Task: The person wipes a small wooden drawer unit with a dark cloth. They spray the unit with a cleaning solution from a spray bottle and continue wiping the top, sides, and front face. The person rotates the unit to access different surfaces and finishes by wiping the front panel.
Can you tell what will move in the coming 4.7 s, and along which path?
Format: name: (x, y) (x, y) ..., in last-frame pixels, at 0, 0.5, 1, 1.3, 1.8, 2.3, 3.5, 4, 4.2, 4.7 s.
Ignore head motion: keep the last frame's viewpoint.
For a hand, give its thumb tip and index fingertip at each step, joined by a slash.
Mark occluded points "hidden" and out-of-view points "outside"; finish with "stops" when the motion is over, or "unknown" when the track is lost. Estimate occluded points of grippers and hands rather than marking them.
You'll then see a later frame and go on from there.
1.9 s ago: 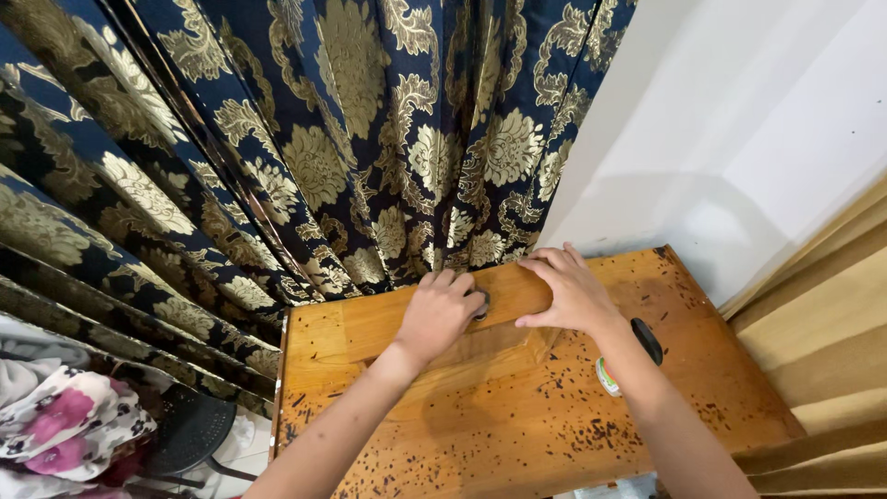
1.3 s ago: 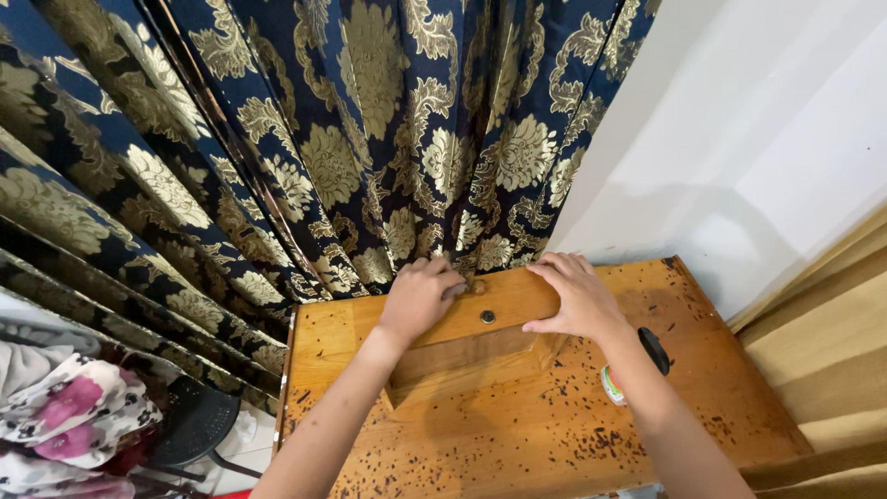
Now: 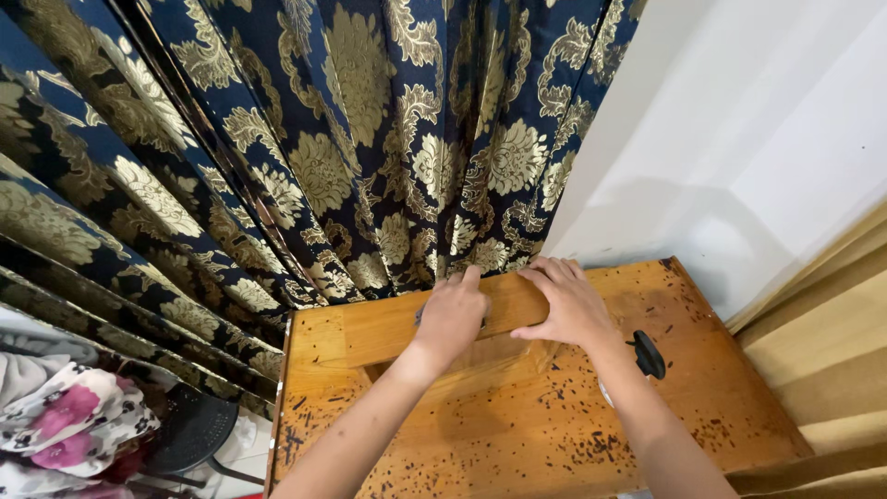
dark grey cloth: (423, 315) (473, 310) (446, 297) (423, 299) (445, 292) (548, 290) (489, 292) (495, 294) (497, 302) (489, 288)
small wooden drawer: (468, 347) (439, 341) (461, 343) (462, 343) (455, 352) (455, 352) (454, 341) (456, 346) stops
left hand: (471, 309)/(470, 312) (520, 303)/(519, 288) (433, 308)/(449, 308) (430, 309)/(433, 287) (425, 271)/(436, 268) (313, 392)/(280, 312) (371, 331)/(363, 313) stops
right hand: (515, 336)/(522, 270) (525, 329)/(527, 274) (515, 334)/(524, 271) (520, 332)/(524, 273) (470, 324)/(475, 261) (563, 282)/(543, 262) (481, 301)/(482, 276) (496, 300)/(490, 280) (489, 310)/(493, 293) (487, 292)/(483, 282)

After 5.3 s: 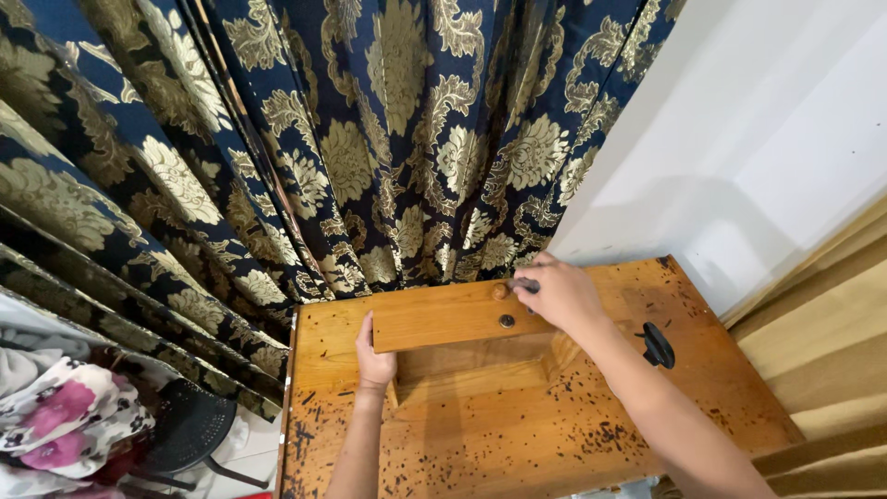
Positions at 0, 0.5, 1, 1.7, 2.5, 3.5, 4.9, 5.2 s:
dark grey cloth: (525, 286) (538, 305) (520, 279) (532, 309) (539, 293) (545, 278) (550, 308) (533, 312)
right hand: (517, 291)/(517, 279) (532, 311)/(533, 295) (517, 286)/(513, 278) (527, 315)/(526, 298) (532, 296)/(533, 282) (541, 285)/(540, 268) (546, 314)/(546, 299) (528, 316)/(527, 303)

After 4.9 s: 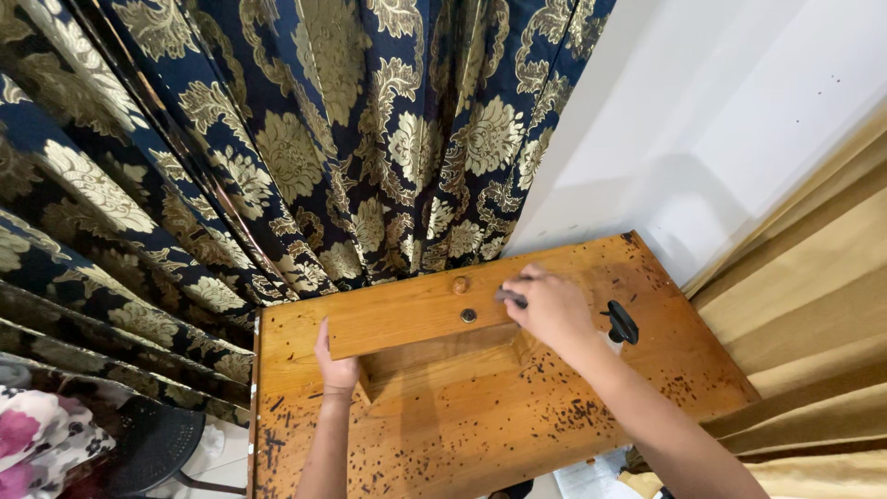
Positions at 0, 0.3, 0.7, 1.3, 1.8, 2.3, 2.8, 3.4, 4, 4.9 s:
dark grey cloth: (513, 298) (495, 303) (509, 291) (491, 304) (515, 288) (506, 317) (518, 294) (405, 370) (339, 369) (351, 364)
small wooden drawer: (446, 341) (447, 339) (446, 339) (447, 338) (448, 338) (449, 340) (449, 337) (467, 324) (455, 333) (458, 335)
right hand: (509, 304)/(509, 289) (490, 307)/(489, 294) (507, 299)/(505, 282) (484, 308)/(484, 296) (511, 295)/(510, 276) (498, 324)/(497, 306) (510, 299)/(512, 282) (401, 383)/(402, 367) (335, 368)/(350, 365) (350, 367)/(361, 362)

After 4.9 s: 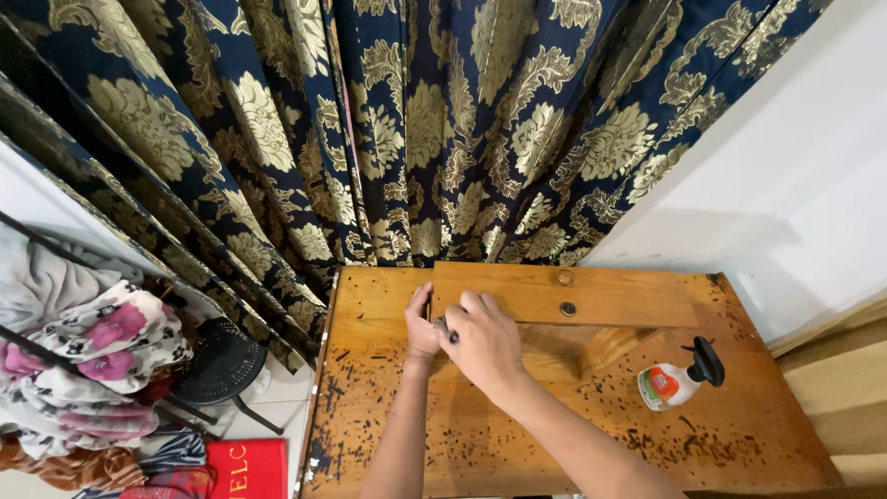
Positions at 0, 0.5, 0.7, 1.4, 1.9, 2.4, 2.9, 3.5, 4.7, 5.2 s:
dark grey cloth: (446, 330) (458, 329) (464, 328) (476, 329) (484, 330) (489, 330) (493, 330) (512, 331) (536, 332) (548, 333)
small wooden drawer: (543, 328) (547, 328) (549, 329) (555, 329) (556, 327) (557, 328) (557, 322) (553, 299) (517, 317) (523, 319)
right hand: (445, 332)/(457, 330) (454, 328)/(469, 330) (461, 329)/(476, 331) (472, 331)/(487, 332) (478, 330)/(496, 334) (481, 330)/(500, 333) (486, 332)/(505, 333) (504, 333)/(522, 336) (526, 334)/(547, 337) (537, 334)/(557, 336)

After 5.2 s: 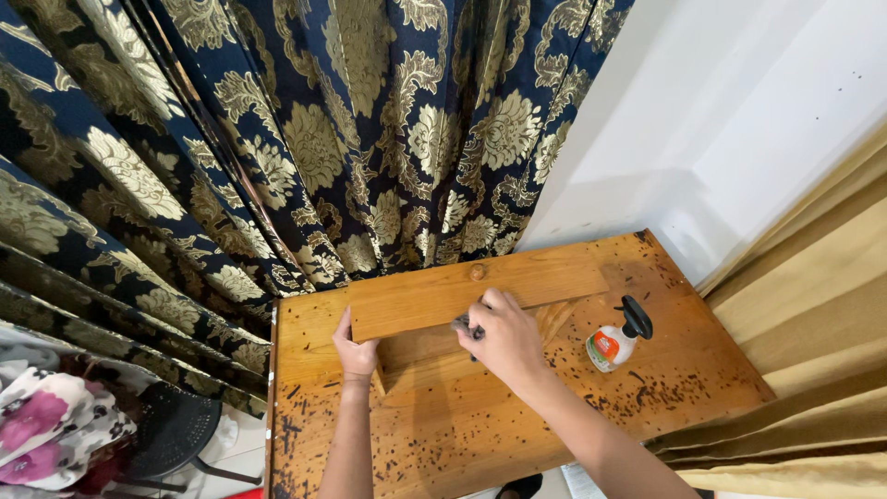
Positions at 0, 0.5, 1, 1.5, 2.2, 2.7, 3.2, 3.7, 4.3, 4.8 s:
dark grey cloth: (468, 327) (482, 325) (498, 320) (524, 318) (578, 313) (604, 306) (632, 302) (592, 291) (520, 270) (543, 261)
small wooden drawer: (455, 317) (460, 328) stops
right hand: (459, 330)/(477, 329) (472, 327)/(494, 327) (488, 324)/(510, 321) (514, 320)/(535, 319) (563, 313)/(586, 312) (590, 307)/(613, 311) (619, 300)/(640, 303) (575, 290)/(590, 287) (512, 286)/(520, 264) (542, 271)/(543, 255)

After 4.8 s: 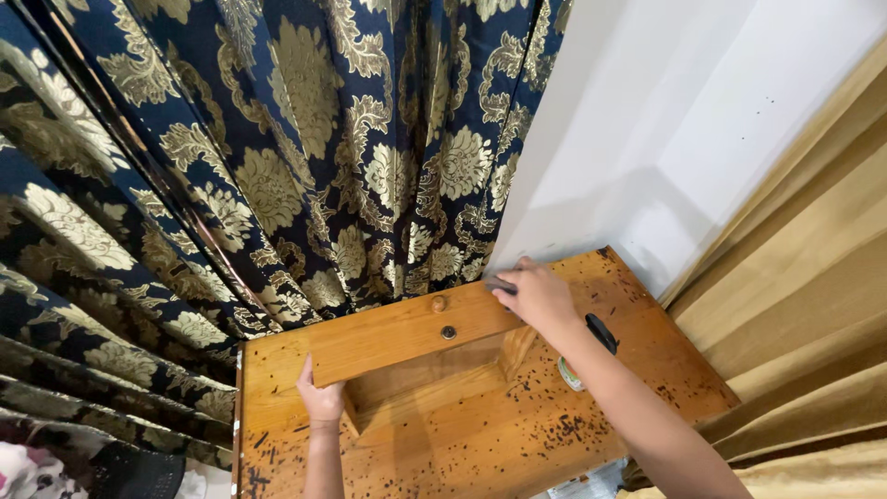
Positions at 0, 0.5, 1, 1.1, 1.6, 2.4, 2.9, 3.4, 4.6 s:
dark grey cloth: (500, 286) (500, 315) (481, 286) (492, 283) (492, 312) (498, 282) (474, 315) (479, 284) (517, 305)
right hand: (500, 295)/(501, 280) (496, 321)/(500, 304) (477, 296)/(479, 282) (488, 292)/(491, 275) (488, 319)/(492, 303) (492, 289)/(494, 271) (471, 321)/(474, 304) (475, 293)/(479, 275) (509, 309)/(514, 294)

